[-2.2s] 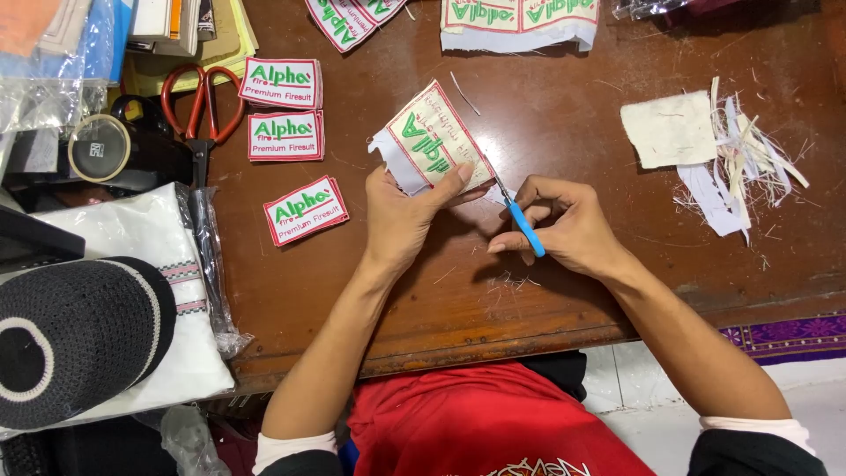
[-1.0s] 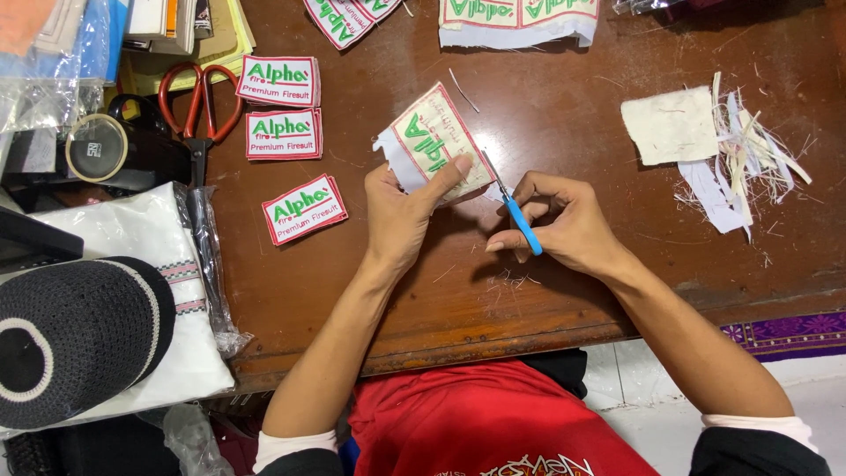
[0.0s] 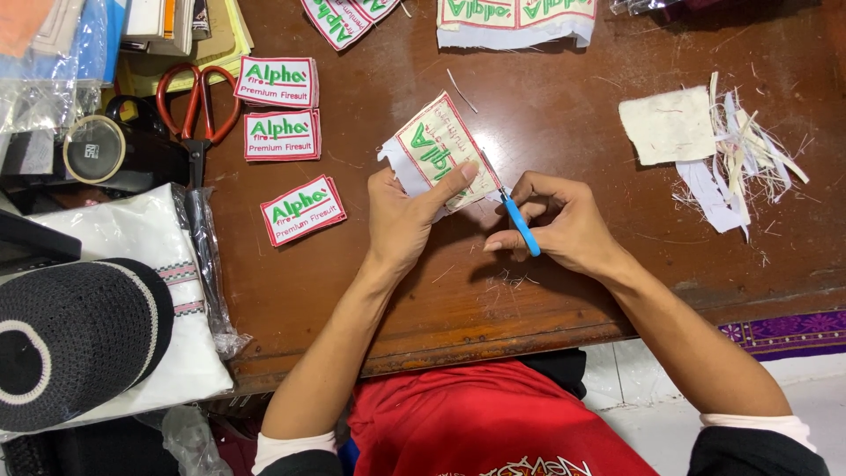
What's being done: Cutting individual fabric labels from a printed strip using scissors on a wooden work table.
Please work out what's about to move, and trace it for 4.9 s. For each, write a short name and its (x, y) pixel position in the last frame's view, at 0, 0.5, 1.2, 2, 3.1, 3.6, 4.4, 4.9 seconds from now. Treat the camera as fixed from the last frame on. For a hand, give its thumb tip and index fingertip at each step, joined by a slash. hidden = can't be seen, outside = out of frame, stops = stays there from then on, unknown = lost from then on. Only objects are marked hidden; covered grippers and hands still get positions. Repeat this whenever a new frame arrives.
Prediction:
small blue-handled scissors: (510, 208) (511, 205) (509, 206) (539, 181) (510, 207) (523, 191) (592, 143) (561, 162)
cream Alpha label with white backing: (439, 153) (441, 155) (439, 152) (445, 156) (453, 174) (453, 173) (480, 199) (477, 194)
left hand: (482, 168)/(466, 159) (483, 168)/(469, 161) (482, 165)/(468, 158) (490, 174)/(476, 160) (474, 158)/(465, 153) (474, 162)/(467, 156) (507, 185)/(492, 179) (505, 182)/(488, 176)
right hand: (488, 249)/(507, 217) (490, 241)/(509, 216) (488, 249)/(503, 215) (502, 206)/(521, 188) (484, 243)/(505, 212) (494, 220)/(513, 199) (543, 155)/(585, 135) (522, 182)/(557, 157)

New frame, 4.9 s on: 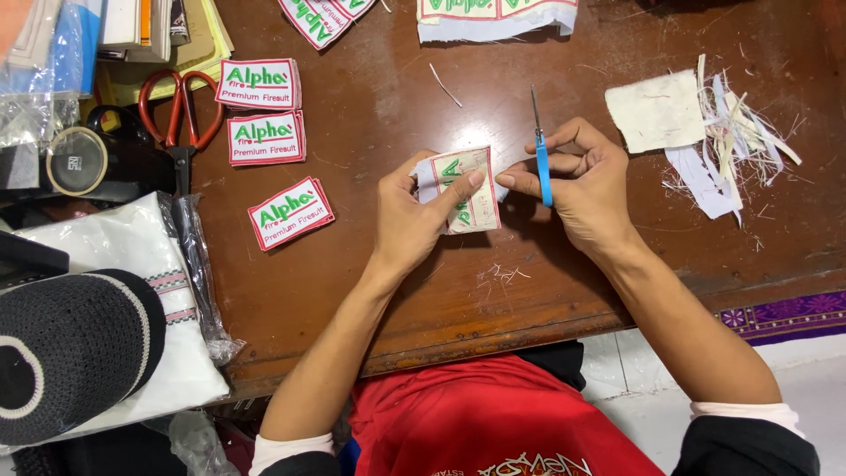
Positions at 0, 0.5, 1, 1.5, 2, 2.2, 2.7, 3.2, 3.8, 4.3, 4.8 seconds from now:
small blue-handled scissors: (542, 153) (526, 163) (494, 203) stops
cream Alpha label with white backing: (459, 190) (427, 168) (417, 165) (429, 172) stops
left hand: (486, 176)/(469, 171) (446, 154)/(427, 155) (427, 144)/(408, 146) (439, 147)/(422, 151) (439, 148)/(421, 155) (441, 147)/(421, 152) (440, 146)/(423, 152) (439, 146)/(422, 150) (437, 146)/(421, 148) (441, 147)/(426, 147) (445, 148)/(430, 149)
right hand: (503, 176)/(539, 148) (493, 196)/(519, 166) (479, 246)/(493, 212) (473, 242)/(488, 215) (470, 243)/(488, 216) (473, 237)/(490, 214) (470, 237)/(487, 214) stops

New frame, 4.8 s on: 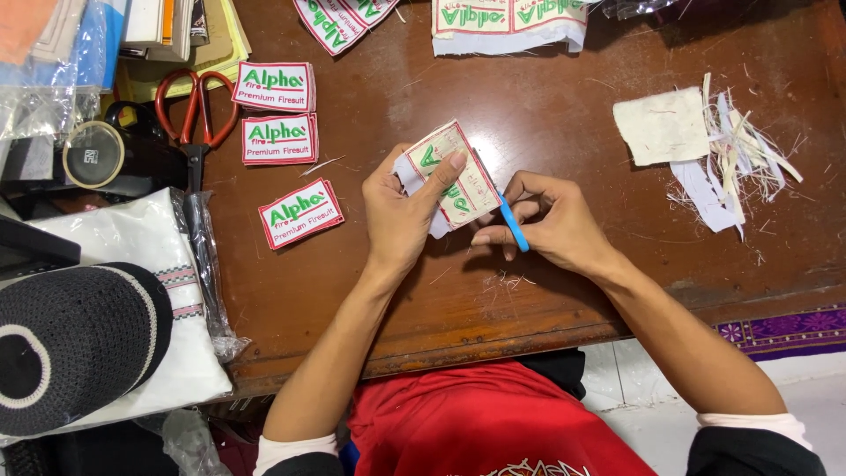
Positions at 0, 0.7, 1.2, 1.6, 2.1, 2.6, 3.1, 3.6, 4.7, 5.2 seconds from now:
small blue-handled scissors: (502, 205) (546, 166) (584, 138) (550, 163) (552, 162) (531, 207) (502, 212) (501, 210) (544, 116) (551, 134)
cream Alpha label with white backing: (447, 177) (474, 212) (468, 201) (470, 212) (466, 221) (427, 199) (436, 200) (439, 201) (480, 163) (490, 164)
left hand: (461, 154)/(445, 155) (500, 219)/(482, 194) (481, 217)/(469, 183) (476, 232)/(473, 193) (488, 210)/(483, 198) (449, 184)/(441, 174) (457, 179)/(449, 169) (462, 184)/(455, 174) (413, 116)/(392, 88) outside
right hand: (476, 244)/(497, 217) (507, 192)/(545, 162) (534, 153)/(577, 136) (499, 193)/(540, 162) (509, 189)/(544, 161) (511, 252)/(527, 213) (487, 258)/(499, 229) (484, 255)/(496, 227) (503, 144)/(536, 121) (515, 158)/(555, 142)

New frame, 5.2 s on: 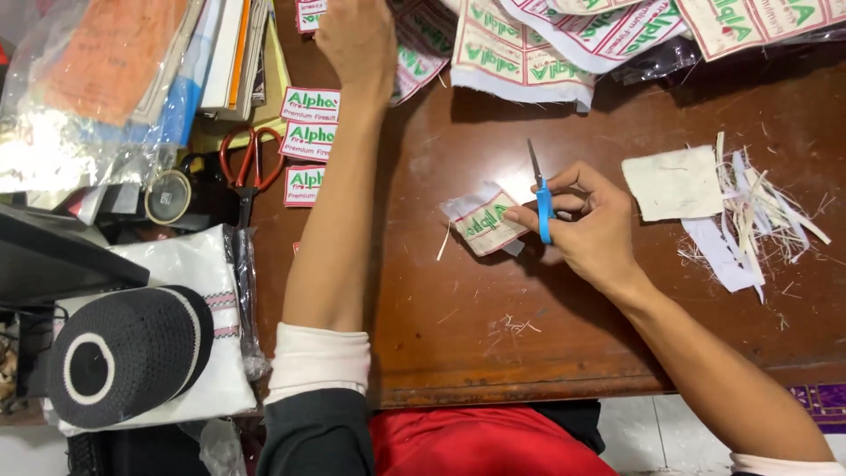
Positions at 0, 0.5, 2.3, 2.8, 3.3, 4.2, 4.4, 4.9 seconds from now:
small blue-handled scissors: (542, 196) (654, 146) (584, 185) (582, 191) (564, 190) (568, 201) stops
cream Alpha label with white backing: (485, 219) (561, 157) (513, 194) (511, 200) (498, 198) (505, 201) stops
white red-bordered Alpha label: (311, 13) (311, 13) hidden hidden hidden (325, 12) (320, 2) (345, 56)
left hand: (364, 6)/(370, 18) (454, 4)/(439, 1) unknown
right hand: (508, 215)/(546, 202) (591, 162)/(645, 149) (540, 196)/(588, 184) (538, 201)/(585, 187) (529, 200)/(567, 186) (537, 209)/(571, 192) stops

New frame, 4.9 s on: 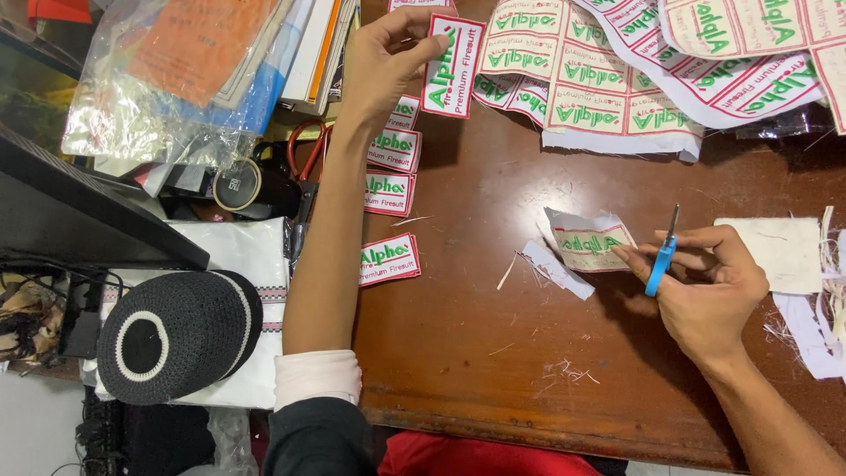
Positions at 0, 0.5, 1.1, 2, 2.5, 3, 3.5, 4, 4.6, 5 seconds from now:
small blue-handled scissors: (665, 253) (665, 251) (666, 254) (663, 252) (670, 252) (677, 249) (686, 246) (687, 248) (714, 240) (769, 232)
cream Alpha label with white backing: (591, 242) (592, 240) (594, 239) (591, 241) (593, 242) (593, 244) (598, 240) (598, 242) (617, 230) (661, 208)
white red-bordered Alpha label: (451, 66) (461, 82) (415, 8) (443, 20) hidden hidden hidden hidden hidden hidden
white fabric offcut strip: (558, 270) (558, 270) (558, 270) (558, 270) (558, 270) (558, 270) (558, 270) (558, 270) (647, 308) (651, 307)
thin cream fabric sliver: (411, 221) (411, 221) (411, 221) (411, 221) (411, 221) (411, 221) (411, 221) (411, 221) (516, 279) (517, 280)
thin cream fabric sliver: (506, 272) (506, 272) (506, 272) (506, 272) (506, 272) (506, 272) (506, 272) (506, 272) (566, 284) (567, 281)
left hand: (443, 40)/(445, 21) (459, 56)/(445, 30) (392, 13)/(392, 12) (575, 122)/(571, 123) unknown
right hand: (625, 255)/(672, 244) (626, 256)/(675, 243) (627, 257)/(676, 243) (625, 256)/(674, 247) (625, 254)/(684, 247) (627, 249)/(684, 250) (631, 247)/(693, 245) (632, 249)/(691, 247) (651, 236)/(721, 243) (700, 218)/(778, 223)

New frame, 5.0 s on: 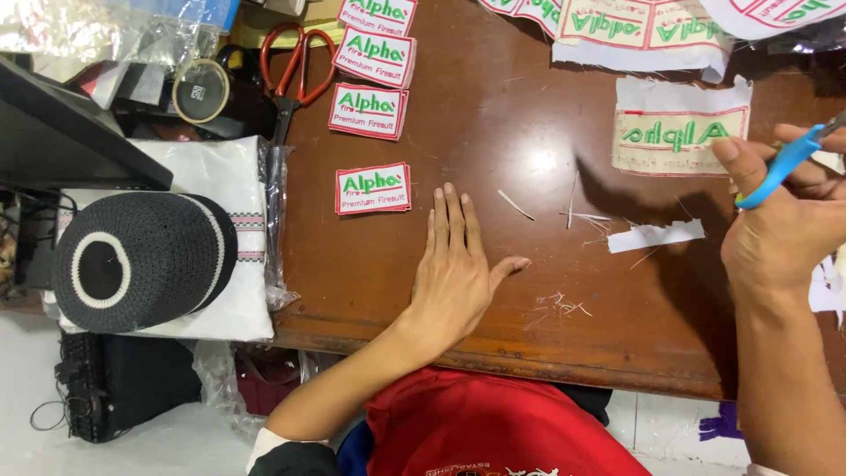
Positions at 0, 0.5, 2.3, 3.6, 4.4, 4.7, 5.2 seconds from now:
small blue-handled scissors: (798, 149) outside outside outside outside outside outside
cream Alpha label with white backing: (681, 126) (801, 99) outside hidden hidden outside outside
white fabric offcut strip: (656, 235) (696, 234) (816, 276) stops
small clump of loose threads: (560, 305) (560, 305) (560, 305) (560, 305) (753, 319) hidden hidden
left hand: (524, 262)/(465, 196) (734, 281)/(685, 183) (598, 378)/(557, 272) (652, 404)/(609, 267) (754, 327)/(713, 345) outside (770, 261)/(841, 282)
right hand: (723, 136)/(811, 138) outside outside outside outside outside outside

